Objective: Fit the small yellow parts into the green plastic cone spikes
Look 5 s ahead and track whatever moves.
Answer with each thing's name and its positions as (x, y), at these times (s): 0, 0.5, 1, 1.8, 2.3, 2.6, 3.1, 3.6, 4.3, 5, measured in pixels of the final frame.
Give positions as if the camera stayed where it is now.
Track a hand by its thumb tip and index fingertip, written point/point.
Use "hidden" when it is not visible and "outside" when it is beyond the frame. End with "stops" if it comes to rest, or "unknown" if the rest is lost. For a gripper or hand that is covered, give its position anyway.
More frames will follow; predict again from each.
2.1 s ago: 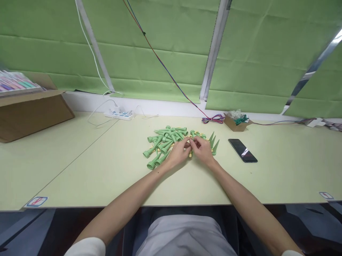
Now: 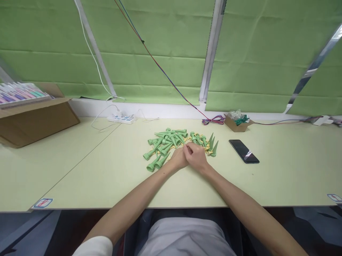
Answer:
green plastic cone spike: hidden hidden hidden hidden hidden hidden hidden (182, 144) (187, 151) hidden
green plastic cone spike: (153, 164) (153, 164) (153, 164) (153, 164) (163, 164) (167, 164) (174, 164) (155, 165) stops
right hand: (185, 146)/(185, 152) (179, 151)/(180, 158) (176, 161)/(178, 171) (183, 160)/(186, 163) (192, 157)/(189, 157) (172, 163)/(174, 160) (180, 160)/(175, 160) (186, 159)/(180, 150) (194, 141)/(190, 142) (193, 142)/(189, 145)

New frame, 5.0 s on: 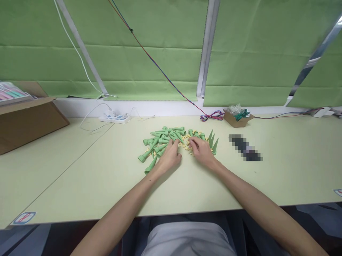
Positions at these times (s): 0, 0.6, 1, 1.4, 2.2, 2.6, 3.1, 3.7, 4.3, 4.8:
green plastic cone spike: hidden hidden hidden hidden hidden (180, 162) (180, 162) (180, 162) (184, 160) (185, 153)
left hand: (177, 154)/(181, 145) (180, 154)/(184, 143) (182, 155)/(186, 148) (181, 156)/(184, 148) (184, 154)/(185, 146) (186, 144)/(187, 146) (185, 145)/(188, 148) (181, 149)/(181, 153) (186, 148)/(181, 150) (186, 139)/(181, 148)

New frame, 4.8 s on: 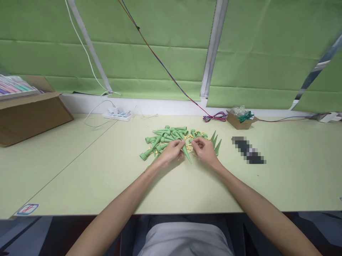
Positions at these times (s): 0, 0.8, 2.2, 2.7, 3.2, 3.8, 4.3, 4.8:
green plastic cone spike: (186, 153) (185, 155) (185, 157) (188, 147) (191, 145) (189, 144) stops
left hand: (188, 139)/(182, 148) (187, 141)/(183, 150) (188, 143)/(182, 151) (189, 145)/(187, 151) (191, 148)/(191, 150) (187, 135)/(187, 148) (190, 145)/(188, 150) (187, 146)/(189, 137)

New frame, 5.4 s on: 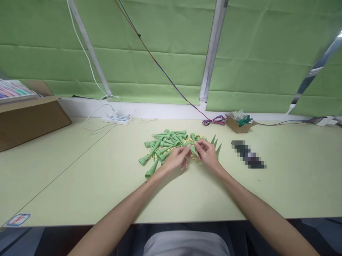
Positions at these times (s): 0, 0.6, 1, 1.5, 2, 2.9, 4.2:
left hand: (192, 144)/(191, 157) (193, 155)/(187, 156) (190, 152)/(187, 151) (191, 143)/(192, 153) (196, 152)/(189, 157) (187, 151)/(193, 147) (193, 151)/(188, 154)

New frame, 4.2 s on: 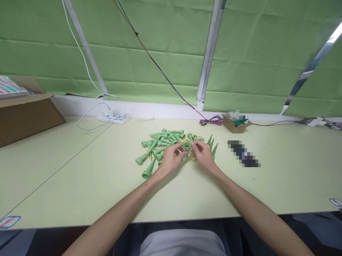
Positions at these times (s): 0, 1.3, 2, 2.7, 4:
left hand: (189, 151)/(185, 153) (186, 141)/(189, 156) (190, 150)/(186, 153) (186, 150)/(186, 149) (187, 148)/(185, 141)

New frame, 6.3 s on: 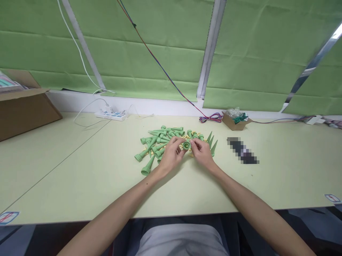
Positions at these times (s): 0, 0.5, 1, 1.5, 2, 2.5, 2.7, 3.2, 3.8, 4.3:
left hand: (184, 150)/(187, 144) (184, 147)/(181, 146) (187, 139)/(187, 149) (191, 143)/(185, 152) (193, 147)/(185, 151) (192, 148)/(185, 151) (192, 148)/(185, 151) (191, 149)/(185, 151) (191, 149)/(186, 151) (187, 149)/(187, 147)

